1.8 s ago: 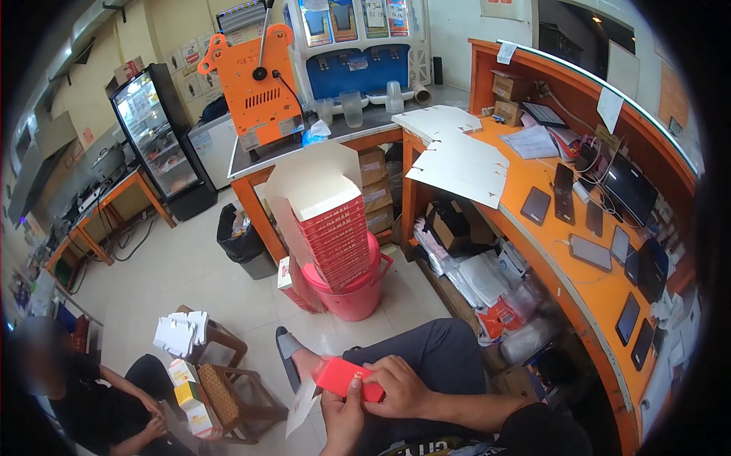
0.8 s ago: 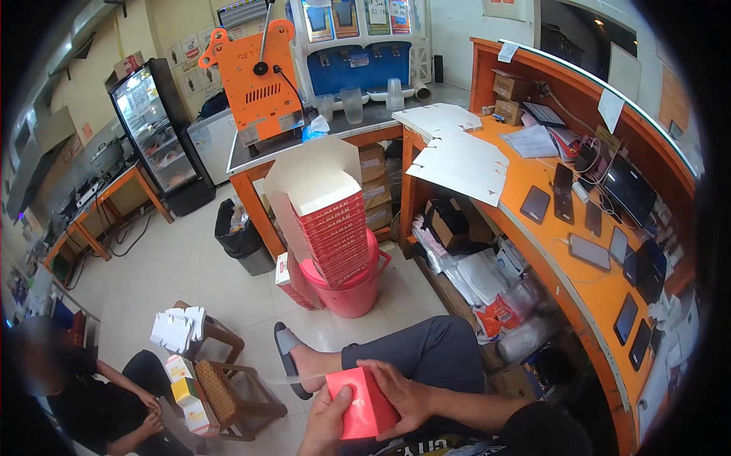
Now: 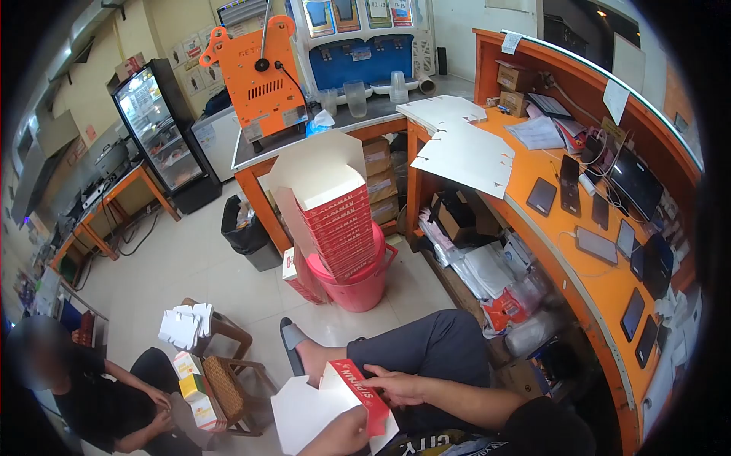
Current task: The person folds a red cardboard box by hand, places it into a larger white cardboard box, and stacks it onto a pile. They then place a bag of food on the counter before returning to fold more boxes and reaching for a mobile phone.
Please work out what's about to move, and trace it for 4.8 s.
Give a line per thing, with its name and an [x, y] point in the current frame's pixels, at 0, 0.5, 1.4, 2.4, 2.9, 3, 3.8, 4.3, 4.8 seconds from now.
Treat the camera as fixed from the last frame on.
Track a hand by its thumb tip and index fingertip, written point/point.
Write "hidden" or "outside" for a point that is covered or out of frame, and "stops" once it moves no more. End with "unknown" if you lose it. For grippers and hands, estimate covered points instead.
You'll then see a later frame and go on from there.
red cardboard food box with white interior: [343, 405] [355, 407] [348, 416] [343, 431] [343, 426] [343, 427] [303, 396] [298, 395] [299, 384]
left hand: [381, 430]/[383, 415] [399, 440]/[394, 427] [357, 442]/[352, 445] [378, 453]/[384, 441] [381, 452]/[385, 446] [381, 453]/[385, 449] [295, 388]/[303, 370] [276, 368]/[284, 354] [286, 375]/[293, 359]
right hand: [360, 383]/[363, 373] [390, 411]/[372, 401] [373, 409]/[373, 400] [376, 437]/[357, 436] [374, 438]/[366, 436] [374, 442]/[367, 437] [339, 426]/[321, 387] [351, 418]/[331, 403] [331, 413]/[324, 405]

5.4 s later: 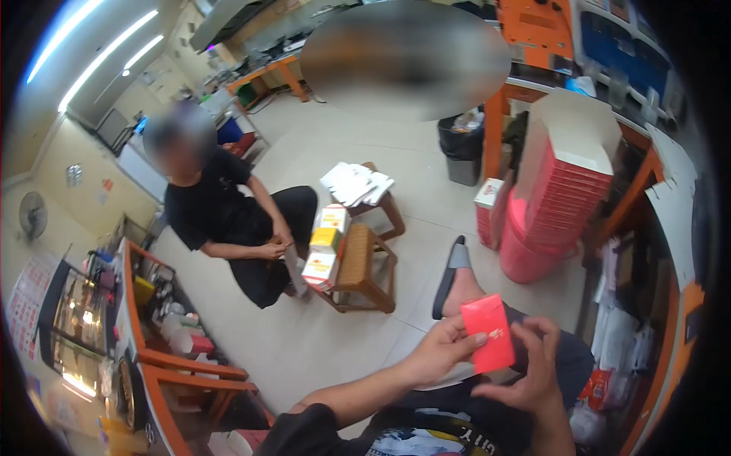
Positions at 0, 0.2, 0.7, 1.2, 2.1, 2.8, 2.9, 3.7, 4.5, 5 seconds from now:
red cardboard food box with white interior: [484, 336] [483, 384] [492, 384] [498, 358] [540, 291] [553, 325] [555, 331] [598, 380] [601, 380] [664, 350]
stack of nested red cardboard boxes: [565, 192] [565, 192] [565, 192] [565, 192] [565, 192] [565, 192] [565, 192] [567, 194] [529, 242] [498, 298]
left hand: [485, 343]/[496, 330] [474, 388]/[489, 379] [479, 389]/[504, 369] [444, 301]/[475, 317] [501, 262]/[504, 253] [529, 310]/[533, 287] [534, 300]/[538, 277] [540, 146]/[537, 146] [464, 162]/[460, 155] [429, 255]/[416, 234]
right hand: [481, 386]/[510, 333] [481, 407]/[512, 340] [470, 428]/[516, 346] [505, 384]/[519, 319] [579, 324]/[573, 295] [577, 336]/[572, 325] [583, 342]/[576, 333] [612, 366]/[597, 343] [612, 364]/[598, 344] [659, 318]/[651, 280]

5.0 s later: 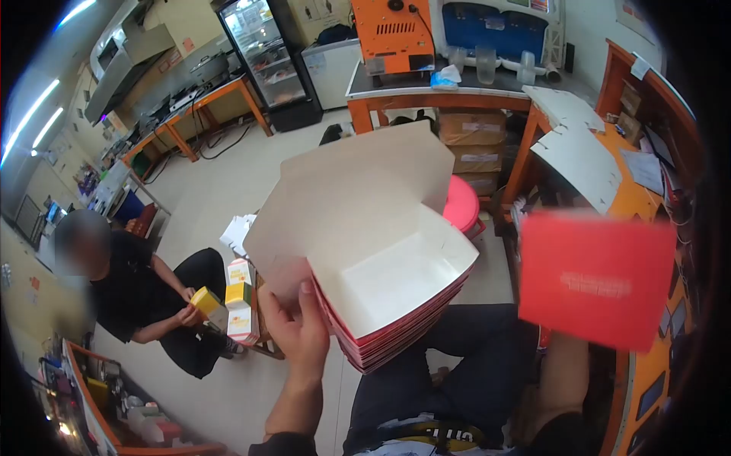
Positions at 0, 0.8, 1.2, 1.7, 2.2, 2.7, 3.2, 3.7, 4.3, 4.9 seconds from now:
red cardboard food box with white interior: [594, 279] [403, 223] [407, 231] [397, 242] [409, 233] [392, 243] [399, 273] [393, 243] [333, 287] [351, 300]
stack of nested red cardboard boxes: [386, 302] [403, 323] [404, 330] [397, 326] [394, 314] [378, 318] [381, 320] [383, 318] [354, 338] [373, 348]
left hand: [300, 286]/[284, 270] [393, 339]/[371, 296] [406, 329]/[387, 288] [419, 330]/[384, 297] [425, 317]/[396, 289] [323, 237]/[297, 220] [327, 240]/[334, 222] [301, 240]/[306, 227] [241, 350]/[211, 313] [317, 413]/[285, 347]
right hand: [572, 255]/[547, 226] [457, 210]/[449, 184] [459, 190]/[461, 157] [448, 300]/[428, 307] [432, 311]/[430, 284] [368, 240]/[399, 240] [369, 245]/[394, 243] [394, 195]/[444, 213] [388, 278]/[387, 235] [388, 220]/[402, 238]

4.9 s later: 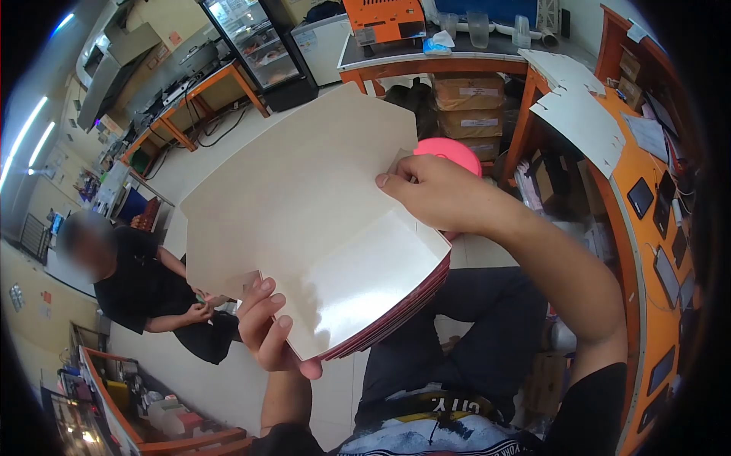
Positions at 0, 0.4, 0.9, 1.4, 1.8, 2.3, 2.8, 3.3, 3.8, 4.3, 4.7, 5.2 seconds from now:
red cardboard food box with white interior: [348, 262] [323, 258] [270, 281] [321, 254] [341, 267] [417, 89] [428, 96] [441, 92] [451, 94] stops
stack of nested red cardboard boxes: [377, 313] [365, 311] [339, 319] [353, 304] [370, 301] [416, 146] [429, 137] [436, 135] [444, 139] [455, 139] stops
left hand: [320, 384]/[283, 316] [331, 362]/[273, 309] [319, 348]/[264, 305] [326, 345]/[282, 304] [327, 342]/[307, 305] [349, 214]/[328, 193] [408, 299]/[400, 279] [429, 277]/[421, 261] [431, 282]/[422, 264] [427, 285]/[419, 266] [424, 290]/[415, 271] [429, 285]/[419, 266]
right hand: [382, 177]/[399, 197] [408, 223]/[411, 194] outside [416, 212]/[415, 196] [413, 248]/[404, 243] [469, 153]/[466, 145] [471, 130]/[470, 126] [479, 133]/[478, 129] [481, 144]/[488, 138] [584, 241]/[582, 251] [656, 207]/[657, 196] [653, 191]/[651, 183]

